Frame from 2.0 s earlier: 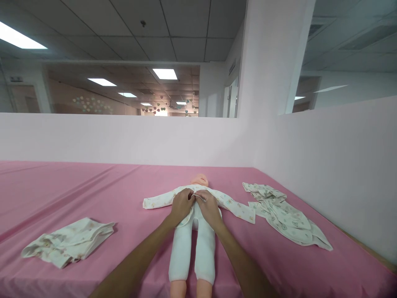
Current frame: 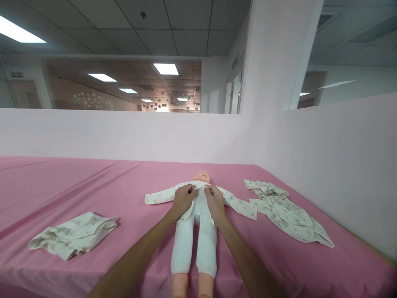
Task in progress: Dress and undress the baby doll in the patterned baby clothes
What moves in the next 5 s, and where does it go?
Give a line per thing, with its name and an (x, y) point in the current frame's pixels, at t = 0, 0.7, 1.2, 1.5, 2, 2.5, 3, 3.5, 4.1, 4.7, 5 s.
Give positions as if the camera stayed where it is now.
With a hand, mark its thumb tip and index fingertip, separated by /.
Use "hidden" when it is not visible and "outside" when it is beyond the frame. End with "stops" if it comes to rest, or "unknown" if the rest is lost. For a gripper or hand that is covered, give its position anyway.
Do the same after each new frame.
left hand: (196, 188)/(199, 189) (196, 188)/(197, 190) (196, 190)/(195, 195) (197, 190)/(195, 196) (197, 190)/(195, 196) (196, 188)/(194, 195) (196, 188)/(196, 192) (191, 205)/(193, 205) (191, 203)/(192, 207) (196, 201)/(197, 206) (195, 202)/(196, 207)
right hand: (205, 187)/(202, 186) (205, 188)/(202, 187) (203, 188)/(200, 188) (202, 189)/(199, 189) (200, 191)/(195, 191) (198, 191)/(194, 195) (199, 192)/(196, 189) (208, 200)/(204, 200) (209, 202)/(208, 204) (205, 200)/(204, 202) (204, 201)/(203, 202)

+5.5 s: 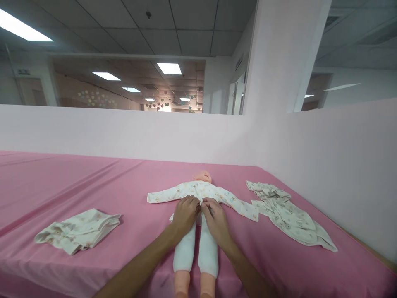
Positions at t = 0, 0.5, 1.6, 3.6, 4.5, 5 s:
white patterned baby pants: (79, 231) (79, 231) (79, 231) (79, 231) (79, 231) (118, 223)
left hand: (195, 204)/(197, 209) (200, 202)/(200, 210) (198, 202)/(200, 207) (183, 187)/(181, 189) (176, 194)/(173, 197) unknown
right hand: (204, 204)/(200, 207) (205, 204)/(199, 209) (203, 207)/(200, 204) (220, 218)/(221, 221) (223, 210)/(221, 213) (222, 211)/(218, 211)

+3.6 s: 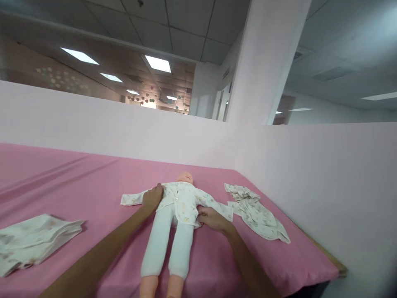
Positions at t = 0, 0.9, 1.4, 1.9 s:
white patterned baby shirt: (179, 199) (179, 198) (181, 198) (188, 198)
white patterned baby pants: (32, 240) (32, 240) (86, 228) (147, 214)
left hand: (163, 189)/(161, 190) (155, 195)/(152, 199) unknown
right hand: (199, 219)/(200, 223) (202, 211)/(199, 214) (201, 212)/(197, 212) (160, 231)/(165, 205)

